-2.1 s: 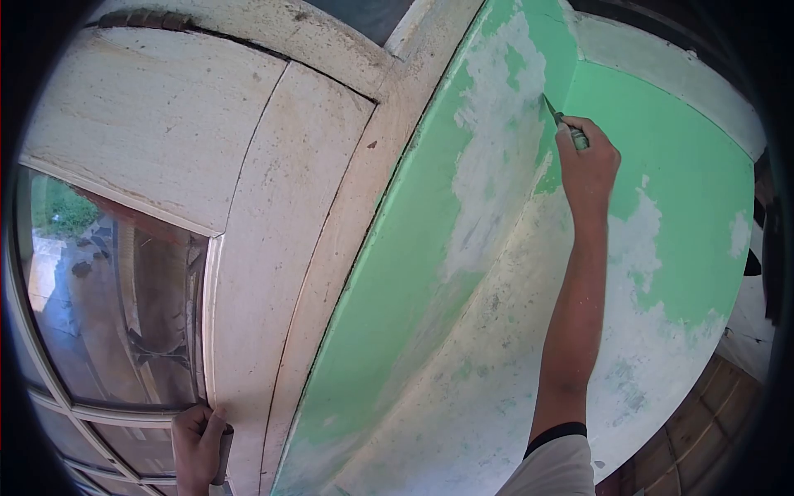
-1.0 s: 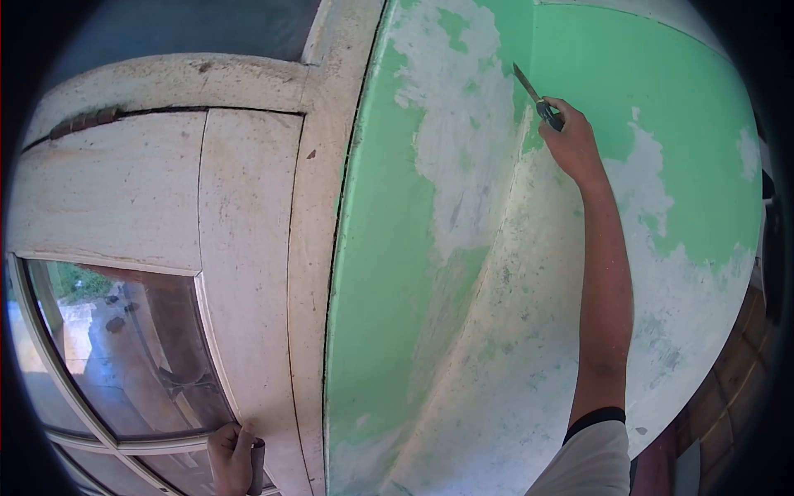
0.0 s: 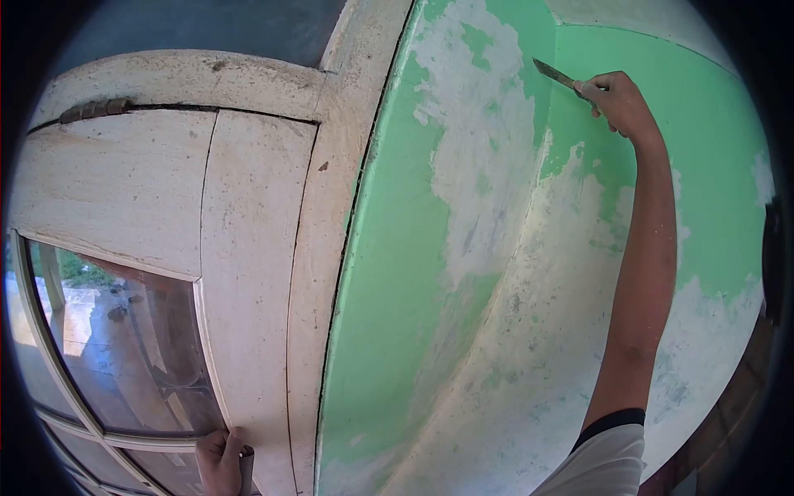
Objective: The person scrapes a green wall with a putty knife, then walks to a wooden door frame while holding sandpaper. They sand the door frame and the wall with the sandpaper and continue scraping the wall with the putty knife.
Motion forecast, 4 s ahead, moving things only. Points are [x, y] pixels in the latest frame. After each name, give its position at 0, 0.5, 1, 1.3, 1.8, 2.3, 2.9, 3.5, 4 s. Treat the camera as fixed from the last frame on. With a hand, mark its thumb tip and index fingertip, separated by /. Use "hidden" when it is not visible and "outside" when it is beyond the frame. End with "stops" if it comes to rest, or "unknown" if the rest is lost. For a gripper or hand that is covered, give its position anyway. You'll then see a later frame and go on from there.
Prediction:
putty knife with green and black handle: [573, 84] [573, 75] [573, 70] [581, 71] [594, 83] [575, 84] [565, 73] [581, 76] [564, 75]
right hand: [580, 86]/[589, 96] [578, 75]/[587, 84] [577, 69]/[589, 86] [579, 72]/[592, 89] [597, 83]/[611, 100] [580, 84]/[598, 103] [567, 72]/[582, 91] [586, 77]/[601, 94] [568, 74]/[584, 92]

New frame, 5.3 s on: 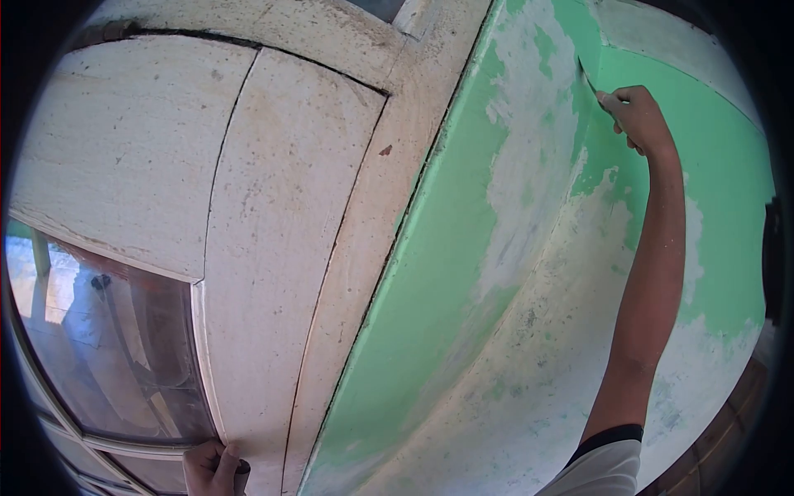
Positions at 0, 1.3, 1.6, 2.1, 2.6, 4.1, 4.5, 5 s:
putty knife with green and black handle: [598, 94] [643, 98] [621, 105] [606, 90] [578, 256] [534, 432] [613, 344] [694, 199]
folded piece of sandpaper: [241, 477] [240, 476] [242, 480] [239, 485] [238, 491] outside outside outside
left hand: [234, 446]/[237, 471] [230, 448]/[235, 472] [234, 448]/[236, 472] [235, 453]/[239, 472] [236, 455]/[238, 474] [244, 451]/[248, 470] [234, 482]/outside [227, 482]/outside
right hand: [600, 94]/[614, 115] [646, 94]/[658, 120] [625, 96]/[636, 120] [608, 88]/[620, 111] [584, 283]/[579, 271] [547, 427]/[556, 408] [622, 311]/[618, 314] [687, 201]/[694, 204]

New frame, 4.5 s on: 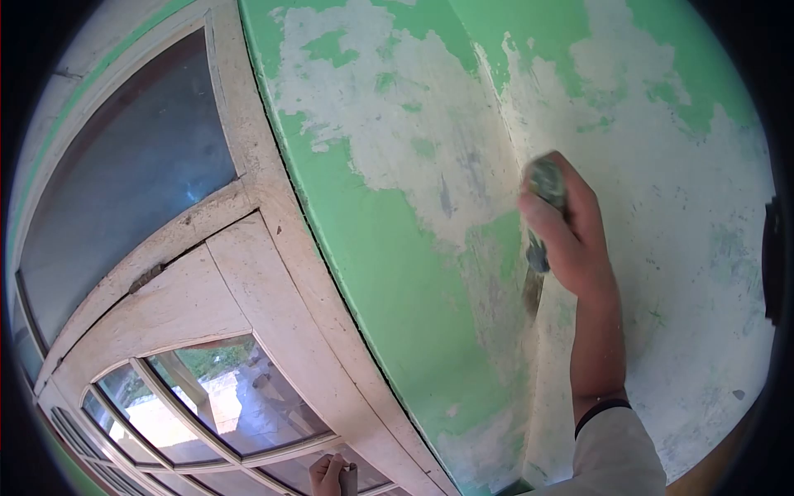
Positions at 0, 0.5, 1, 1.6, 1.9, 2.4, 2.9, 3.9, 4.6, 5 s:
putty knife with green and black handle: [540, 238] outside [425, 37] [420, 12] [410, 9] hidden hidden [500, 7] [391, 7] outside
folded piece of sandpaper: [349, 479] [337, 476] [329, 457] [327, 447] [325, 449] [322, 452] [327, 458] stops
left hand: [337, 454]/[342, 465] [321, 449]/[333, 461] [316, 432]/[328, 438] [315, 431]/[324, 441] [315, 432]/[326, 437] [313, 431]/[324, 440] [315, 432]/[327, 438] [313, 431]/[326, 440] stops
right hand: [513, 199]/[533, 198] [491, 13]/outside [439, 50]/[440, 40] [425, 15]/[428, 7] [415, 8]/[420, 3] [401, 15]/[407, 11] [411, 3]/[412, 2] outside [391, 1]/[396, 2] outside

